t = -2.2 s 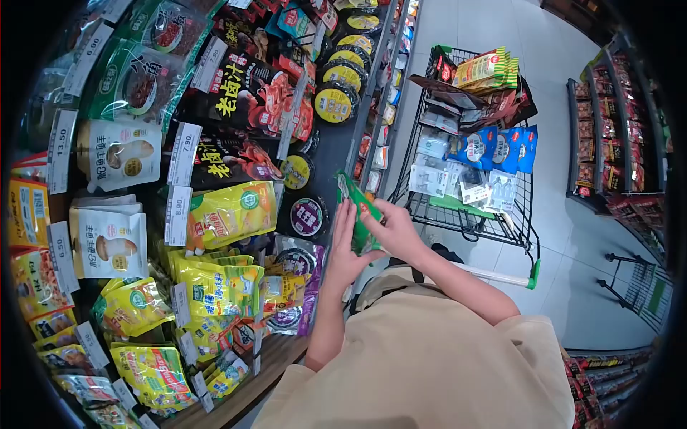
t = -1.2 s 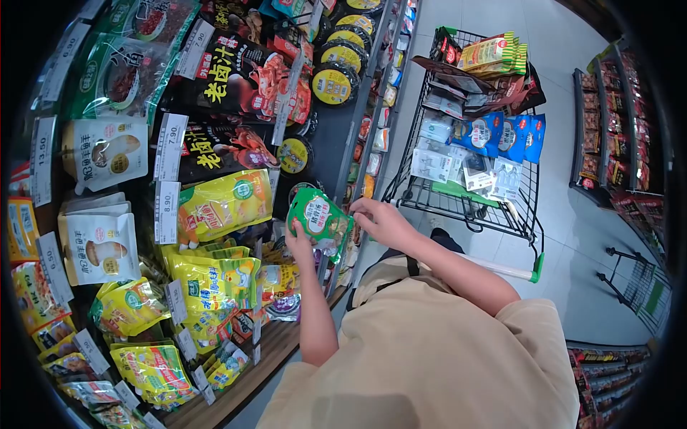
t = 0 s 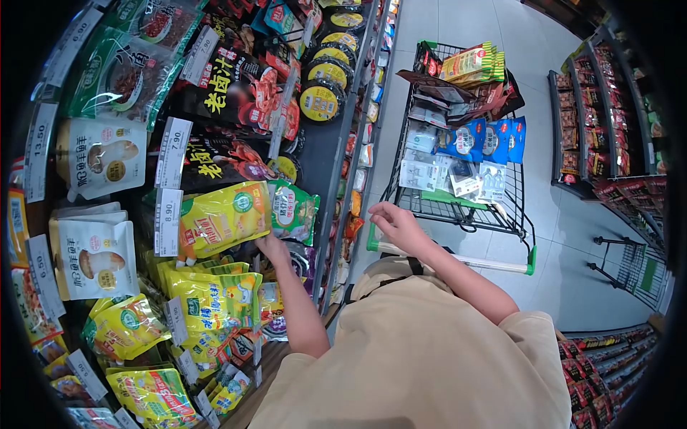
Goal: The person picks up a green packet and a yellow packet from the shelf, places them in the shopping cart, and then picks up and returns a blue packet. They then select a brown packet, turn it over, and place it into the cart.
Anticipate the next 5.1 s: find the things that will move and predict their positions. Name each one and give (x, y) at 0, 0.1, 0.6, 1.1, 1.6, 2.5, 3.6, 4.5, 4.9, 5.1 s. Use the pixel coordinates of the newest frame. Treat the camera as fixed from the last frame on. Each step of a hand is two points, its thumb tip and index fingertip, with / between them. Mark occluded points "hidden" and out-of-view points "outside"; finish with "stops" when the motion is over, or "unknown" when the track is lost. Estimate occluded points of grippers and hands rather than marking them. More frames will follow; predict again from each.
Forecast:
green seasoning packet: (291, 211) (289, 211) (289, 212) (276, 198) (275, 194) stops
blue soup mix packet: (463, 140) (463, 140) (463, 140) (463, 140) (463, 140) (463, 140) (463, 140) (466, 141) (478, 164) (468, 169)
left hand: (267, 223)/(260, 217) (263, 223)/(258, 218) (257, 218)/(247, 215) (251, 212)/(241, 210) (245, 206)/(235, 204) (249, 214)/(240, 214) (397, 212)/(393, 204) (401, 212)/(396, 207) (401, 212)/(396, 205) (406, 214)/(397, 198)
right hand: (376, 217)/(373, 212) (375, 217)/(372, 212) (372, 217)/(369, 211) (398, 214)/(396, 208) (432, 217)/(429, 211) (455, 217)/(454, 212) (471, 170)/(475, 165) (476, 148)/(477, 153) (480, 167)/(476, 171) (472, 179)/(469, 184)

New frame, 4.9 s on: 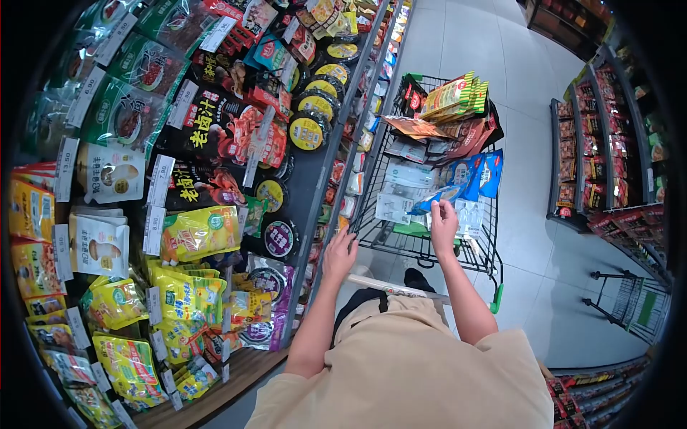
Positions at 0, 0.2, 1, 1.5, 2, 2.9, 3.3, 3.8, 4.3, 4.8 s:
blue soup mix packet: (436, 199) (417, 205) (266, 276) (276, 283) (264, 266) (296, 293) (288, 255) (272, 260) (252, 260) (248, 259)
left hand: (356, 243)/(353, 235) (358, 244)/(351, 230) (264, 285)/(265, 279) (266, 288)/(264, 285) (242, 269)/(244, 268) (253, 286)/(266, 280) (267, 290)/(268, 272) (243, 274)/(250, 269) (237, 276)/(238, 275) (237, 273)/(238, 271)
right hand: (435, 203)/(432, 207) (416, 216)/(415, 221) (282, 295)/(279, 284) (304, 282)/(299, 271) (314, 281)/(307, 269) (303, 282)/(300, 297) (309, 251)/(323, 226) (323, 261)/(328, 233) (361, 251)/(364, 231) (365, 254)/(367, 234)

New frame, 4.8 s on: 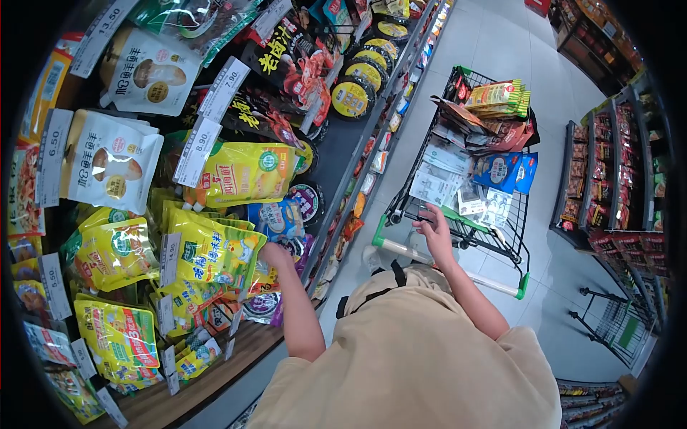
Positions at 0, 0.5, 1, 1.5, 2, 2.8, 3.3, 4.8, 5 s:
blue soup mix packet: (276, 219) (298, 220) (290, 219) (289, 216) (292, 219) (282, 219) (279, 220) (255, 224) (257, 222)
left hand: (262, 233)/(263, 231) (266, 235)/(266, 236) (261, 244)/(257, 244) (260, 242)/(260, 235) (262, 248)/(262, 237) (258, 246)/(255, 239) (259, 246)/(254, 242) (241, 221)/(250, 216) (242, 223)/(250, 217)
right hand: (423, 224)/(426, 204) (427, 240)/(425, 222) (425, 244)/(420, 226) stops

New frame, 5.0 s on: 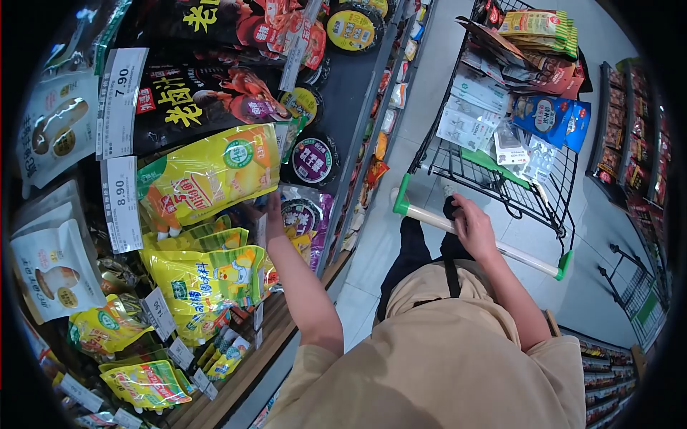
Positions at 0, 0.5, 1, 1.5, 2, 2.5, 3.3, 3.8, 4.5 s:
blue soup mix packet: (542, 116) (542, 116) (542, 116) (540, 114) (547, 148) (459, 211) (314, 239) (298, 216) (289, 223)
left hand: (243, 204)/(253, 192) (250, 202)/(254, 192) (294, 205)/(301, 205) (381, 218)/(372, 207) (374, 208)/(369, 195) (435, 232)/(436, 200) (292, 250)/(291, 242) (276, 232)/(279, 220) (271, 240)/(267, 226)
right hand: (460, 217)/(457, 196) (461, 218)/(459, 197) (533, 167)/(537, 154) (549, 132)/(552, 138) (547, 149)/(545, 157) (439, 271)/(447, 258) (385, 263)/(372, 247) (400, 257)/(387, 240) (400, 259)/(388, 244)

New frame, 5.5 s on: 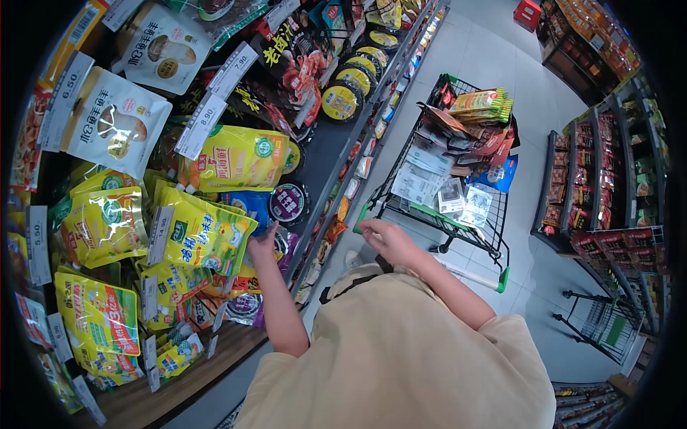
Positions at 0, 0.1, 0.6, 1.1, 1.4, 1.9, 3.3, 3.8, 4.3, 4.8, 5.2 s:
blue soup mix packet: (497, 174) (497, 174) (497, 174) (497, 174) (497, 174) (492, 172) (322, 234) (297, 244) (321, 243) (316, 214) (310, 206)
left hand: (245, 228)/(256, 223) (245, 229)/(254, 222) (236, 221)/(245, 217) (243, 215)/(254, 213) (258, 225)/(272, 223) (292, 252)/(300, 249) (321, 248)/(320, 229) (272, 244)/(275, 240) (284, 233)/(294, 228) (339, 237)/(292, 207) (286, 222)/(292, 215)
right hand: (367, 235)/(360, 225) (372, 235)/(365, 225) (385, 236)/(379, 226) (455, 197)/(453, 191) (497, 197)/(498, 199) (494, 181)/(491, 185) (324, 254)/(319, 247) (349, 239)/(342, 229) (340, 269)/(330, 245) (342, 240)/(332, 206) (342, 251)/(324, 215)

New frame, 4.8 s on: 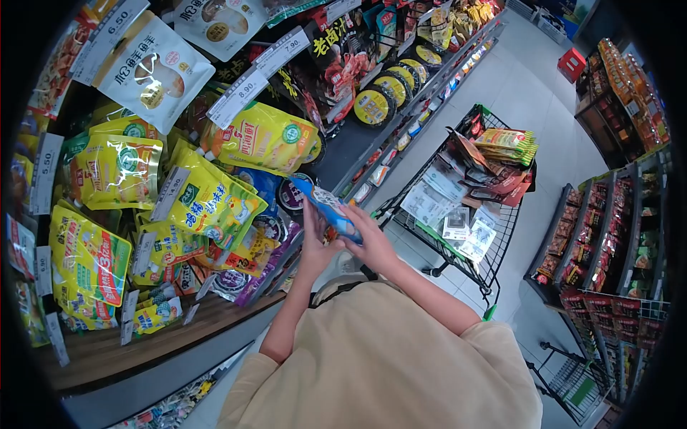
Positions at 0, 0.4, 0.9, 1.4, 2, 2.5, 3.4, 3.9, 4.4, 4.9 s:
blue soup mix packet: (327, 210) (324, 201) (289, 215) (282, 215) (283, 216) (282, 210) (269, 193) stops
left hand: (345, 238)/(305, 198) (295, 211)/(303, 205) (258, 221)/(262, 219) (249, 223)/(252, 216) (249, 223)/(254, 215) (246, 220)/(251, 210) (253, 214)/(261, 210) (254, 203)/(266, 195) (255, 198)/(269, 192) (257, 207)/(274, 207)
right hand: (346, 242)/(345, 206) (342, 252)/(334, 214) (355, 247)/(352, 218) (360, 248)/(358, 219) (361, 247)/(357, 220) (360, 248)/(356, 221) (359, 248)/(355, 221) (369, 250)/(367, 223) (402, 247)/(403, 229) (419, 261)/(424, 248)

